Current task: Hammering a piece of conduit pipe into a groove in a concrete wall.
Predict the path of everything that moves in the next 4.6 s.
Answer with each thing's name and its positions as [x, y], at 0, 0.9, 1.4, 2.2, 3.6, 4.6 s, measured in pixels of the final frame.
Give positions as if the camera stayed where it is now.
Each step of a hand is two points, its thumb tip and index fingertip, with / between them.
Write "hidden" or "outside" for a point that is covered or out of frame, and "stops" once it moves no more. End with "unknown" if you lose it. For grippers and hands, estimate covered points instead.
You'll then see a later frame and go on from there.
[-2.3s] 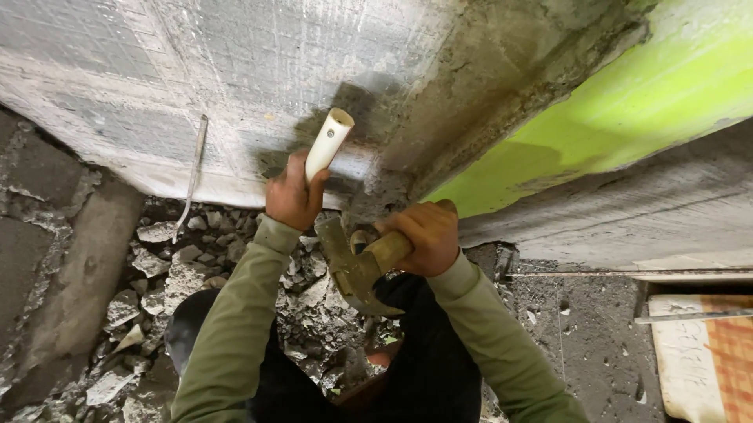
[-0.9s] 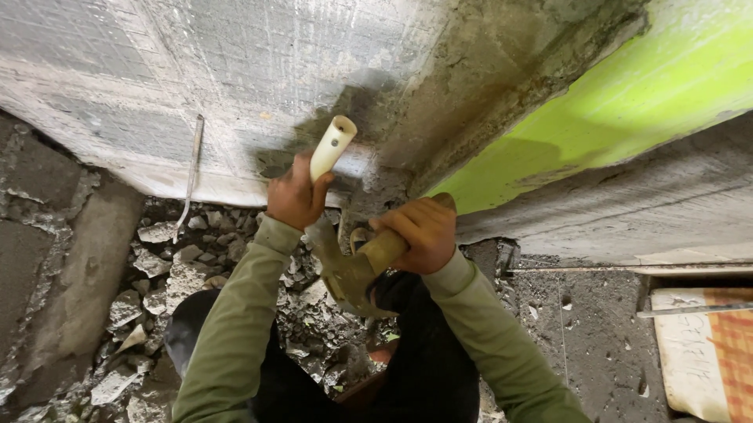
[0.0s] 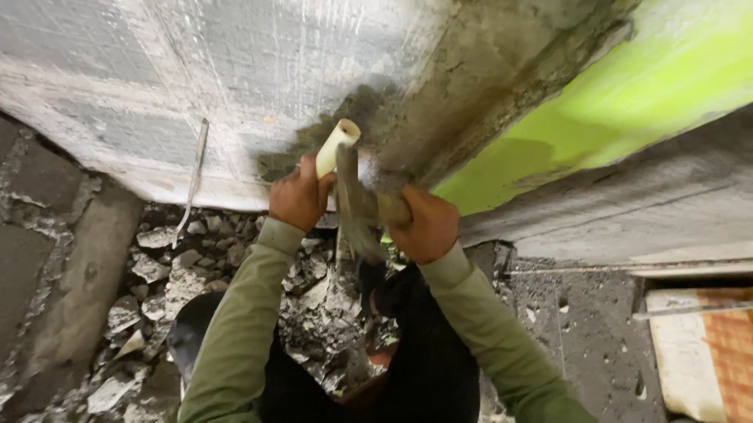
claw hammer with wooden handle: [374, 208] [371, 240] [367, 243] [368, 257] [380, 222] [400, 204]
right hand: [393, 222]/[398, 204] [387, 228]/[395, 220] [384, 224]/[391, 221] [375, 228]/[384, 220] [396, 227]/[401, 213] [403, 229]/[410, 208]

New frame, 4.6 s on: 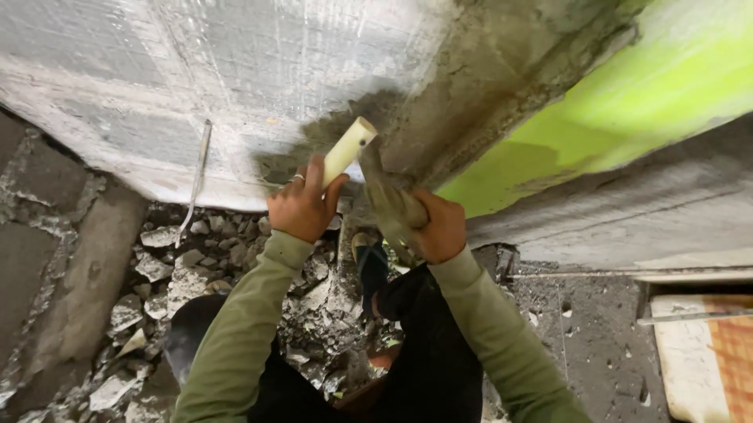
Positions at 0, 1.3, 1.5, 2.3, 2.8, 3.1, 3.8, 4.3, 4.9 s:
claw hammer with wooden handle: [399, 204] [381, 238] [378, 235] [383, 242] [383, 242] [382, 243] [395, 248] [405, 224] [404, 249]
left hand: [346, 177]/[320, 157] [342, 171]/[320, 149] [337, 173]/[318, 149] [335, 177]/[315, 154] [334, 176]/[315, 154] [334, 175]/[316, 152] [329, 177]/[313, 154] [322, 172]/[310, 150] [330, 177]/[308, 157]
right hand: [403, 229]/[409, 208] [394, 242]/[399, 224] [393, 243]/[397, 221] [395, 239]/[402, 224] [394, 232]/[403, 225] [390, 230]/[402, 225] [391, 211]/[408, 213] [400, 204]/[405, 202] [392, 216]/[407, 218]

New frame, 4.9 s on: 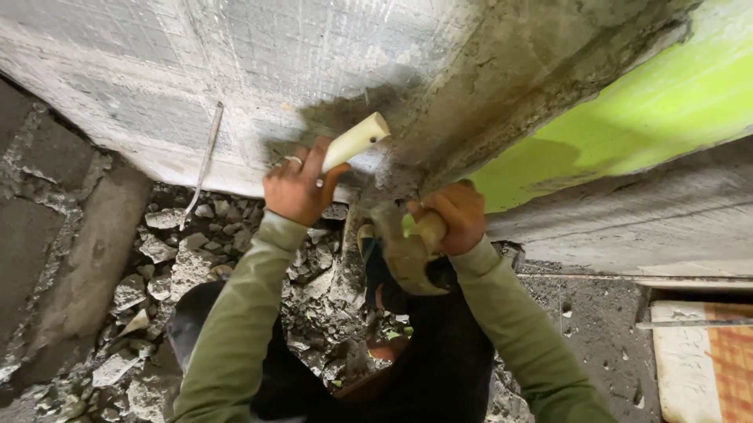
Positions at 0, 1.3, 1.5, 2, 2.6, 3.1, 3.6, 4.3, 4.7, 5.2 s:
cream plastic conduit pipe: [348, 143] [367, 147] [366, 150] [363, 146] [363, 143] [357, 142] [357, 143] [331, 133] [334, 133] [335, 141]
claw hammer with wooden handle: [419, 241] [454, 193] [447, 194] [431, 197] [435, 228] [409, 191] [422, 225] [399, 212] [401, 219] [347, 241]
left hand: [347, 163]/[326, 140] [363, 168]/[345, 140] [360, 169]/[345, 140] [358, 162]/[345, 135] [356, 161]/[343, 136] [356, 160]/[343, 135] [356, 159]/[341, 135] [334, 157]/[328, 141] [338, 156]/[330, 139] [337, 166]/[322, 153]
right hand: [409, 206]/[423, 210] [414, 186]/[429, 199] [414, 185]/[433, 202] [425, 193]/[436, 195] [432, 199]/[426, 193] [412, 198]/[420, 194] [411, 200]/[419, 198] [408, 213]/[415, 202] [402, 227]/[405, 202] [362, 273]/[360, 229]

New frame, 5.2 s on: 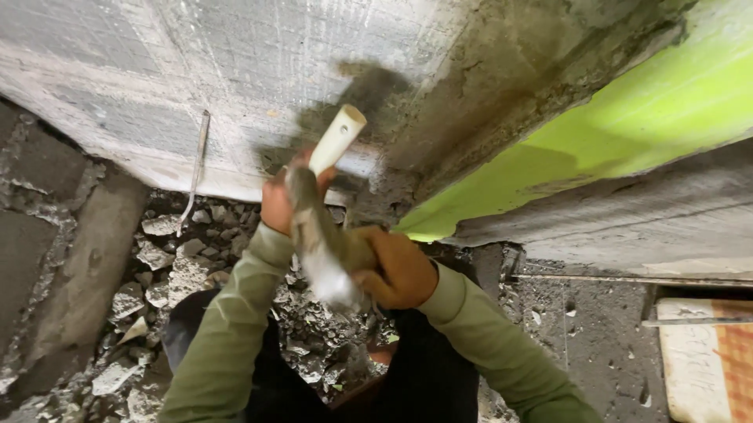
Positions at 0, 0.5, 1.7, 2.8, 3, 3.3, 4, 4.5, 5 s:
cream plastic conduit pipe: [333, 142] [346, 134] [351, 126] [363, 120] [351, 127] [356, 135] [356, 134] [357, 129] [355, 128]
claw hammer with wooden handle: [341, 247] [360, 239] [358, 216] [364, 191] [370, 220] [384, 262] [374, 247] [386, 193] [414, 195]
left hand: [334, 168]/[319, 155] [334, 166]/[329, 143] [338, 167]/[330, 141] [340, 161]/[336, 137] [346, 156]/[332, 136] [363, 159]/[342, 137] [360, 157]/[339, 134] stops
right hand: [355, 280]/[355, 234] [352, 267]/[368, 226] [359, 252]/[375, 209] [372, 223]/[381, 197] [377, 252]/[384, 218] [373, 258]/[378, 251] [356, 253]/[377, 230] [373, 219]/[387, 205] [379, 217]/[394, 204]

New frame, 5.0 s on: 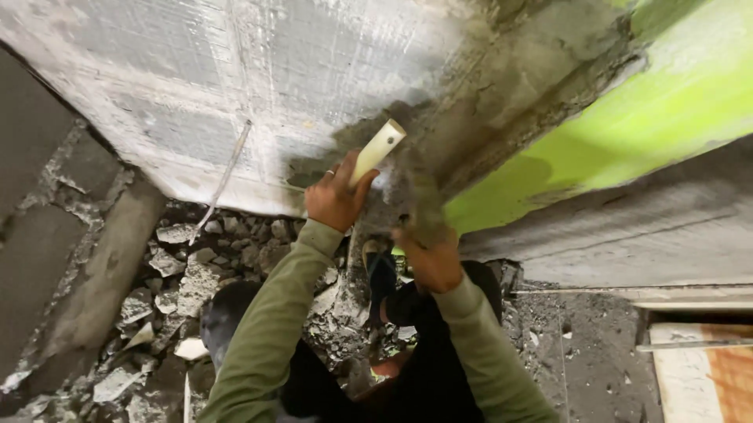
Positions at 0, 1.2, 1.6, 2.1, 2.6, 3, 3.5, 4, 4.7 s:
cream plastic conduit pipe: [373, 154] [377, 168] [380, 162] [369, 172] [383, 177] [381, 185] [381, 177] stops
claw hammer with wooden handle: [427, 215] [416, 219] [412, 209] [447, 238] [451, 218] [426, 240] [419, 295] [429, 269] [404, 221]
left hand: [381, 176]/[360, 155] [370, 187]/[359, 190] [373, 182]/[363, 188] [378, 202]/[362, 206] [378, 196]/[365, 197] [378, 203]/[372, 203] stops
right hand: [394, 235]/[408, 223] [396, 244]/[417, 211] [404, 246]/[414, 247] [412, 245]/[424, 252] [417, 231]/[428, 242] [409, 247]/[414, 241] [389, 264]/[400, 263] [383, 243]/[398, 236] [384, 235]/[393, 226]

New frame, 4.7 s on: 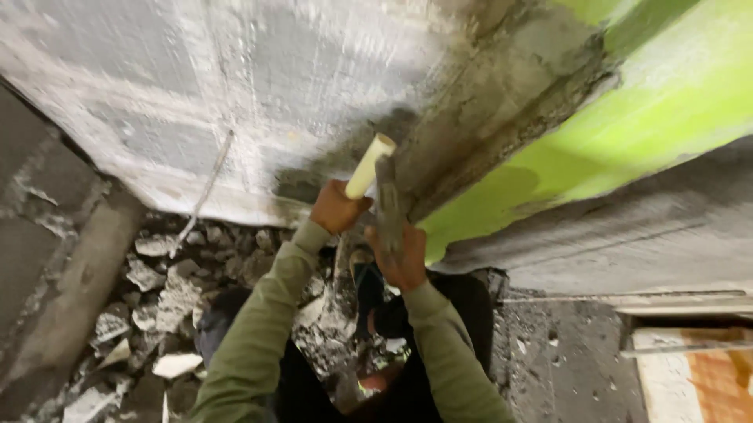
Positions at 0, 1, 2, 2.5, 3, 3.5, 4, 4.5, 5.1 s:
cream plastic conduit pipe: [366, 169] [369, 161] [344, 165] [337, 162] [372, 169] [347, 170] [344, 164] [347, 153] [348, 159]
claw hammer with wooden handle: [391, 215] [404, 209] [418, 197] [414, 195] [417, 193] [407, 202] [357, 264] [363, 214] [344, 242]
left hand: [369, 201]/[362, 200] [370, 193]/[363, 191] [355, 191]/[344, 198] [331, 188]/[320, 184] [361, 190]/[349, 188] [355, 189]/[344, 195] [359, 189]/[351, 194] [358, 193]/[354, 191] [361, 186]/[356, 183]
right hand: [370, 229]/[379, 220] [373, 230]/[383, 227] [388, 202]/[397, 205] [382, 205]/[395, 210] [384, 203]/[397, 209] [378, 218]/[390, 228] [355, 264]/[361, 243] [365, 237]/[374, 230] [356, 249]/[366, 230]

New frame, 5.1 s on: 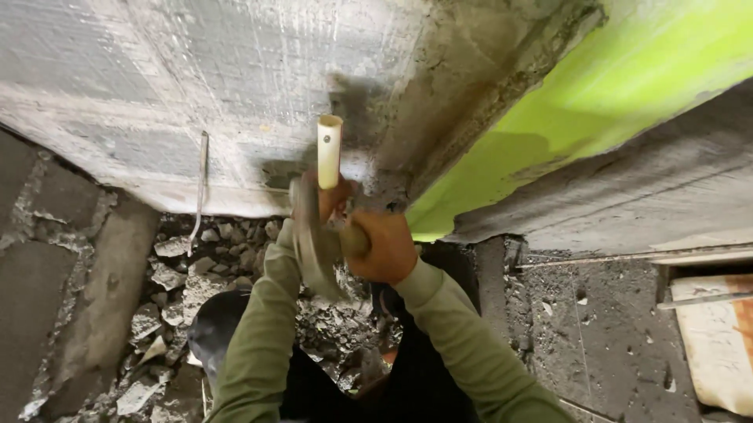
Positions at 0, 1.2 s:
cream plastic conduit pipe: [328, 155] [297, 143]
claw hammer with wooden handle: [333, 241] [321, 220]
left hand: [346, 180]/[341, 177] [286, 170]/[317, 170]

